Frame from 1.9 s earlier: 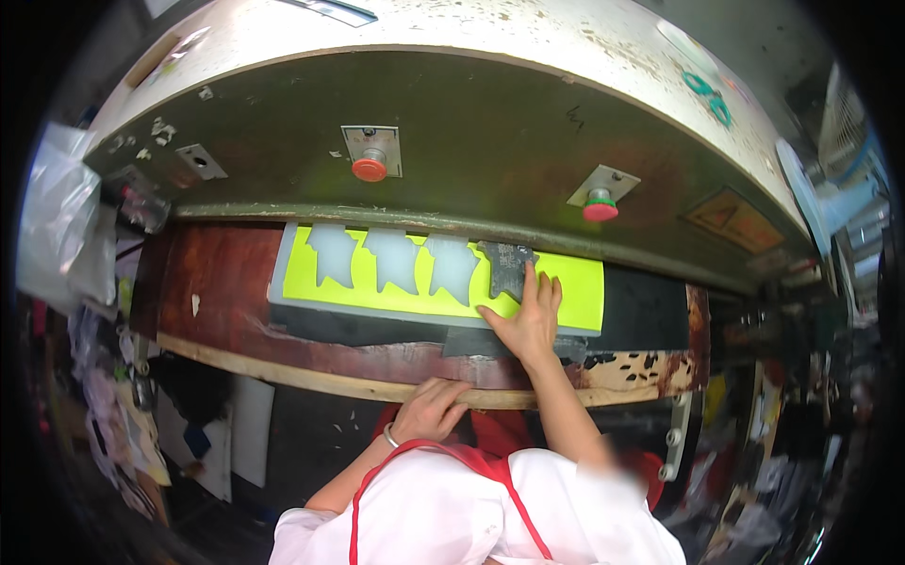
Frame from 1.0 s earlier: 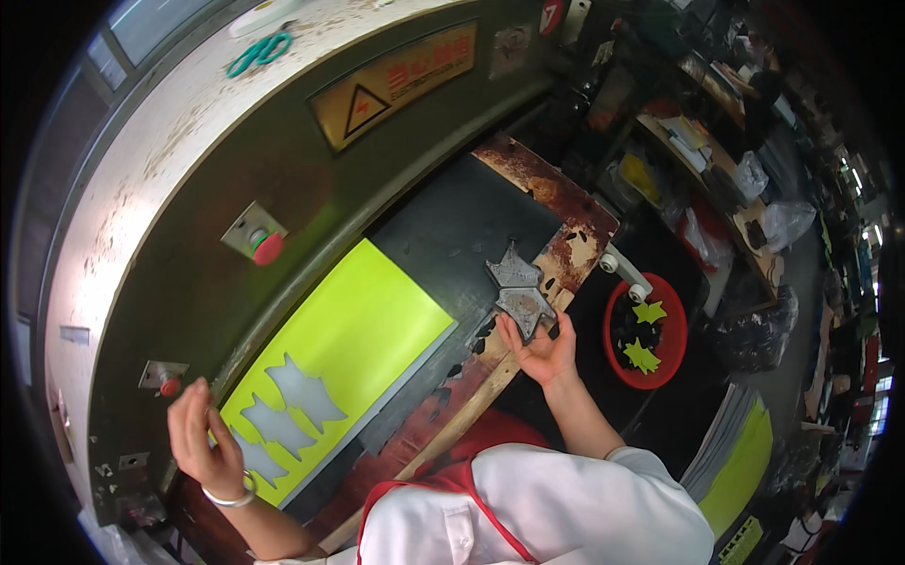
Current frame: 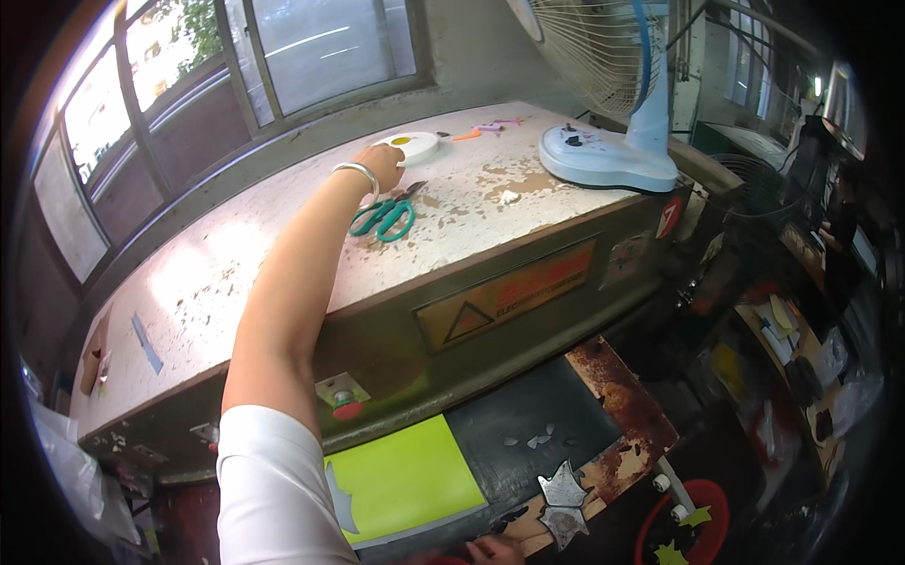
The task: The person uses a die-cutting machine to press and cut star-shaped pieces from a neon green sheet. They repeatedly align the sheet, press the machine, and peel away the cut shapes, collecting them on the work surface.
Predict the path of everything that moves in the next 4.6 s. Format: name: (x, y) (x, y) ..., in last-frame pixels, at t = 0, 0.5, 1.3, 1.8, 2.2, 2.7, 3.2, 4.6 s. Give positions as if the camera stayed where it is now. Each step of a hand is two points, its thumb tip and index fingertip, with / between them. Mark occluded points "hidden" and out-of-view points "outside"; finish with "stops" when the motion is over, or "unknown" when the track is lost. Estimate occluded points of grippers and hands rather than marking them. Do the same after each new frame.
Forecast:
large white tape roll: (409, 147) (410, 148) (473, 304) outside (451, 536) (457, 564) outside outside
left hand: (398, 171)/(400, 162) (423, 165)/(406, 142) (435, 379)/(422, 291) (470, 560)/(459, 562) (367, 518)/(385, 502) (410, 533)/(433, 523) outside/(467, 555) (478, 528)/(497, 538)
right hand: (467, 548)/(477, 548) (458, 515)/(469, 519) (471, 508)/(479, 511) outside/(442, 550) (484, 550)/(486, 525) outside outside/(506, 561) outside

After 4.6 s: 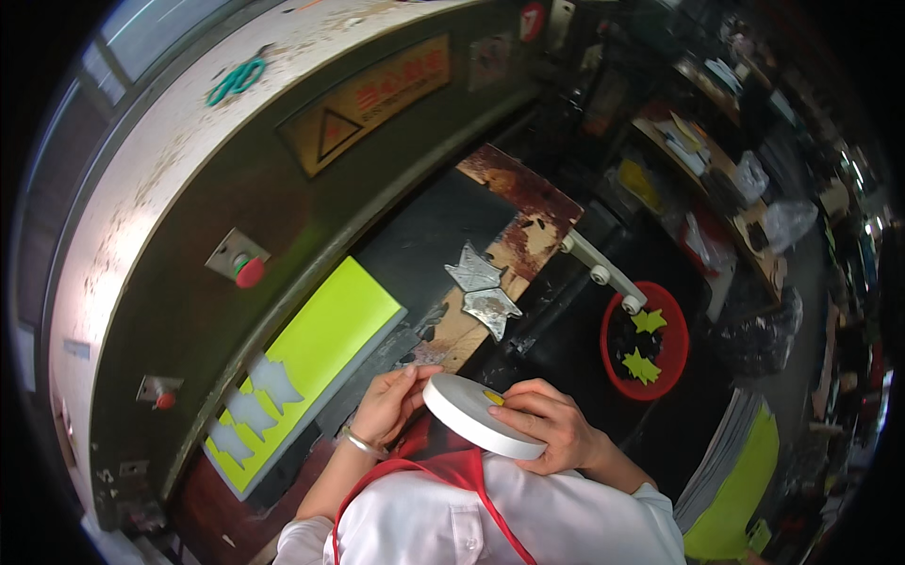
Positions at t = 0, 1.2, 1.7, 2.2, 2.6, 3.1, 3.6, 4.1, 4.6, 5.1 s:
large white tape roll: (484, 415) (533, 389) (543, 404) (520, 418) (536, 386) (525, 368) (517, 363) (514, 358) (508, 347) (517, 355)
left hand: (413, 363)/(439, 369) (514, 381)/(520, 344) (503, 404)/(510, 363) (466, 397)/(459, 399) (470, 269)/(462, 274) (464, 255)/(457, 256) (460, 254)/(454, 243) (487, 334)/(498, 317) (478, 336)/(495, 321) (493, 291)/(502, 274)
right hand: (514, 453)/(491, 411) (535, 418)/(545, 415) (548, 422)/(553, 434) (534, 436)/(535, 434) (530, 389)/(545, 365) (527, 373)/(545, 373) (520, 373)/(538, 372) (513, 369)/(527, 353) (505, 362)/(505, 329) (481, 323)/(482, 316)

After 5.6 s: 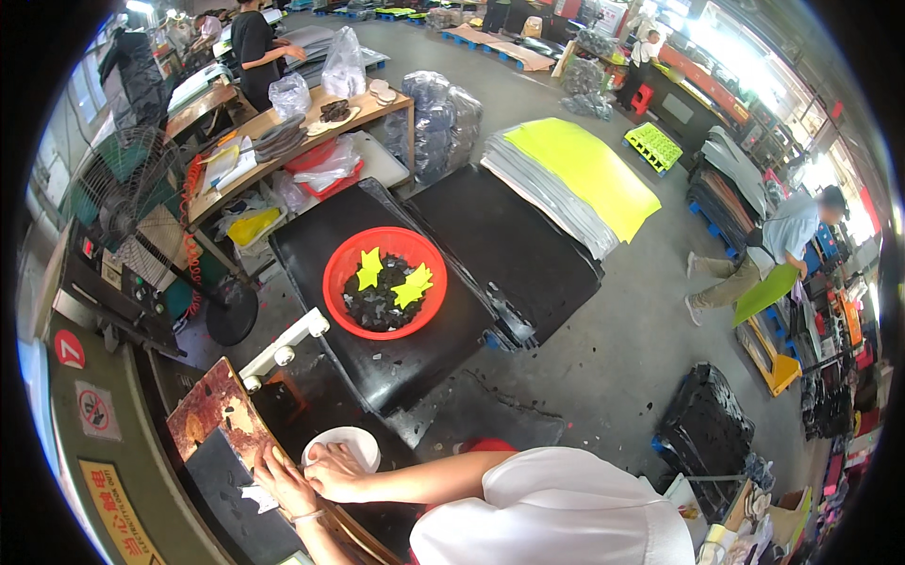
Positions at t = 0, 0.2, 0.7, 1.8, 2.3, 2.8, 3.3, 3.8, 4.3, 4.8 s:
star-shaped metal cutting die: (262, 496) (260, 495) (260, 495) (274, 486) stops
large white tape roll: (342, 455) (338, 453) (329, 450) (399, 433) (435, 416) (404, 428) (368, 444) (348, 451) (357, 430) (297, 366)
left hand: (282, 463)/(267, 444) (280, 463)/(264, 444) (273, 461)/(258, 439) (273, 462)/(257, 448) (333, 489)/(301, 472) (306, 492)/(275, 477) (286, 497)/(260, 486) (350, 497)/(342, 494) (339, 500)/(344, 505) (300, 489)/(303, 499)
right hand: (314, 484)/(315, 482) (315, 485)/(316, 482) (310, 484)/(312, 487) (402, 418)/(400, 398) (447, 379)/(431, 383) (407, 392)/(391, 398) (362, 449)/(346, 429) (369, 516)/(327, 465) (361, 480)/(333, 461) (298, 464)/(289, 436)

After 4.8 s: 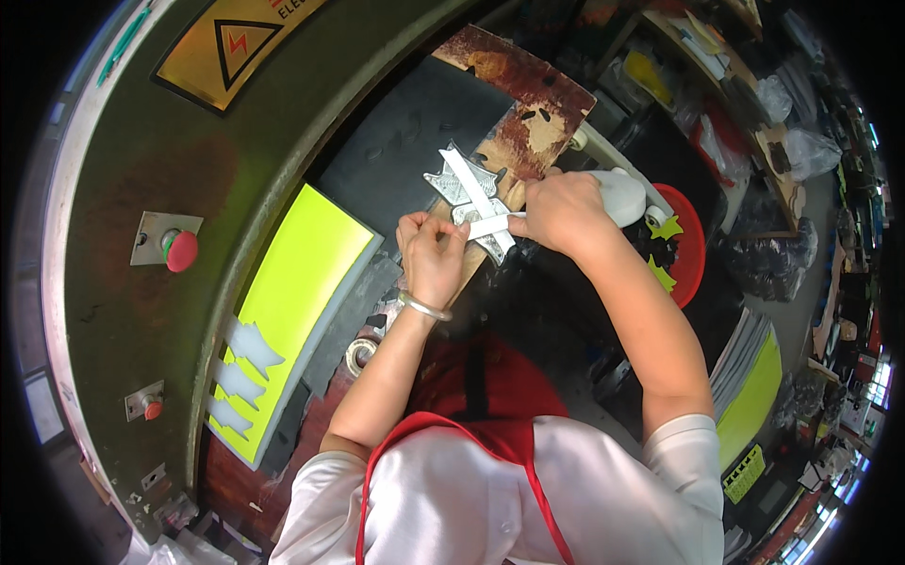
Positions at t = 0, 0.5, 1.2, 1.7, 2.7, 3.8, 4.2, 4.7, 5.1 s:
star-shaped metal cutting die: (472, 202) (475, 201) (472, 197) (469, 196) (460, 208) (491, 204) (501, 190) (494, 190) (424, 231)
large white tape roll: (611, 198) (603, 204) (577, 229) (575, 222) (678, 121) (89, 124) stops
small clear tape roll: (362, 356) (362, 356) (362, 356) (362, 356) (362, 356) (362, 356) (372, 359) (313, 367) (72, 376)
left hand: (464, 228)/(449, 232) (479, 231)/(474, 211) (508, 255)/(507, 217) (509, 254)/(507, 219) (276, 308)/(290, 291) (361, 385)/(357, 379) (382, 389)/(365, 373) (335, 391)/(312, 379) (68, 381)/(69, 384)
right hand: (511, 226)/(541, 207) (511, 219)/(534, 208) (517, 221)/(538, 224) (518, 222)/(542, 215) (782, 206)/(738, 128) (558, 221)/(527, 240) (545, 184)/(516, 188) (534, 183)/(488, 185) (446, 274)/(434, 222)

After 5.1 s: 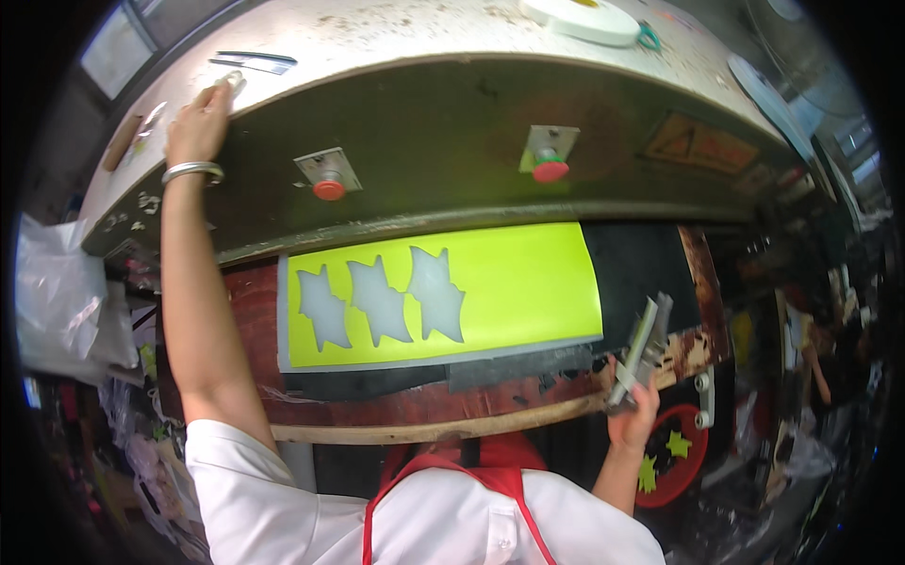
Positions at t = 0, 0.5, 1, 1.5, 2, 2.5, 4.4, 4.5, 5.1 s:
star-shaped metal cutting die: (639, 353) (489, 271) (491, 279) (485, 242) (485, 242) (485, 242) (536, 251) (533, 243) (523, 236)
wooden sliding press tray with black mat: (438, 384) (438, 384) (431, 396) (424, 341) (417, 324) (429, 335) (442, 362) (442, 359) (439, 314)
left hand: (227, 81)/(213, 85) (340, 368)/(337, 342) (366, 414)/(366, 397) (357, 351)/(356, 334) (346, 326)/(348, 315) (356, 363)/(357, 356) (380, 370)/(377, 345) (379, 371)/(376, 347) (372, 323)/(374, 312)
right hand: (635, 387)/(639, 350) (488, 310)/(503, 260) (489, 317)/(525, 281) (491, 195)/(569, 169) (515, 238)/(578, 216) (500, 344)/(503, 340) (521, 267)/(575, 236) (518, 251)/(580, 222) (508, 249)/(567, 223)

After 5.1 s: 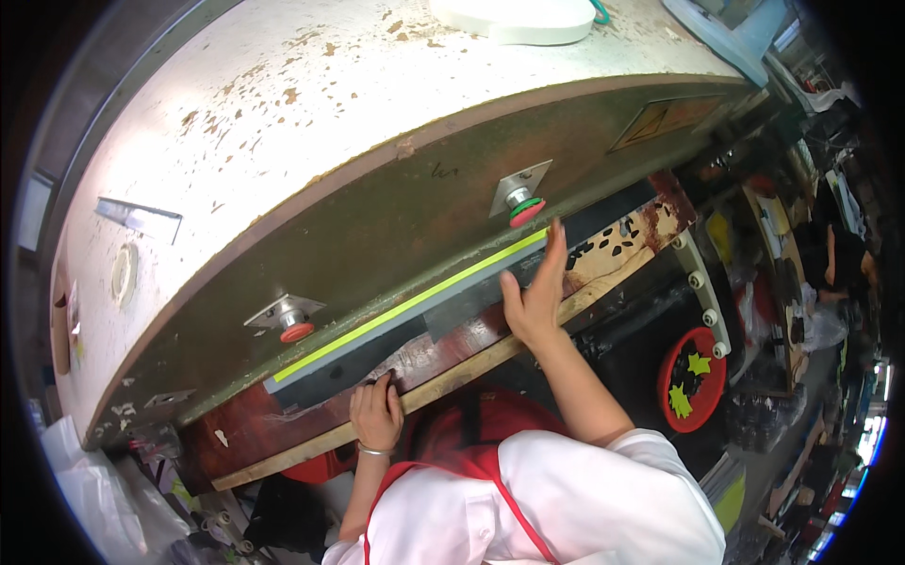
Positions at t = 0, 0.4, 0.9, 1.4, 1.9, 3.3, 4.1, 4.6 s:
star-shaped metal cutting die: (508, 251) (498, 245) (488, 239) (609, 234) (648, 295) (652, 281) stops
neon green sheet: (413, 301) (413, 301) (433, 301) (445, 308) (468, 316) (442, 328) (405, 328) (470, 295)
wooden sliding press tray with black mat: (445, 343) (452, 303) (458, 349) (469, 396) stops
neon green star cutout: (480, 297) (480, 297) (480, 297) (480, 297) (496, 322) (494, 325) (253, 462) hidden
neon green star cutout: hidden hidden hidden (581, 236) (620, 306) (493, 324) (250, 460) hidden
left hand: (391, 389)/(387, 378) (388, 392)/(383, 391) (407, 367)/(400, 360) (443, 407)/(430, 409) (515, 344)/(504, 335) (479, 301)/(482, 294) (210, 474)/(210, 469) (512, 378)/(512, 366)
right hand: (499, 274)/(554, 230) (488, 340)/(491, 335) (481, 291)/(503, 234) (625, 267)/(630, 244) (661, 350)/(667, 309) (564, 298)/(564, 276) (589, 275)/(589, 255) (739, 170)/(737, 163)

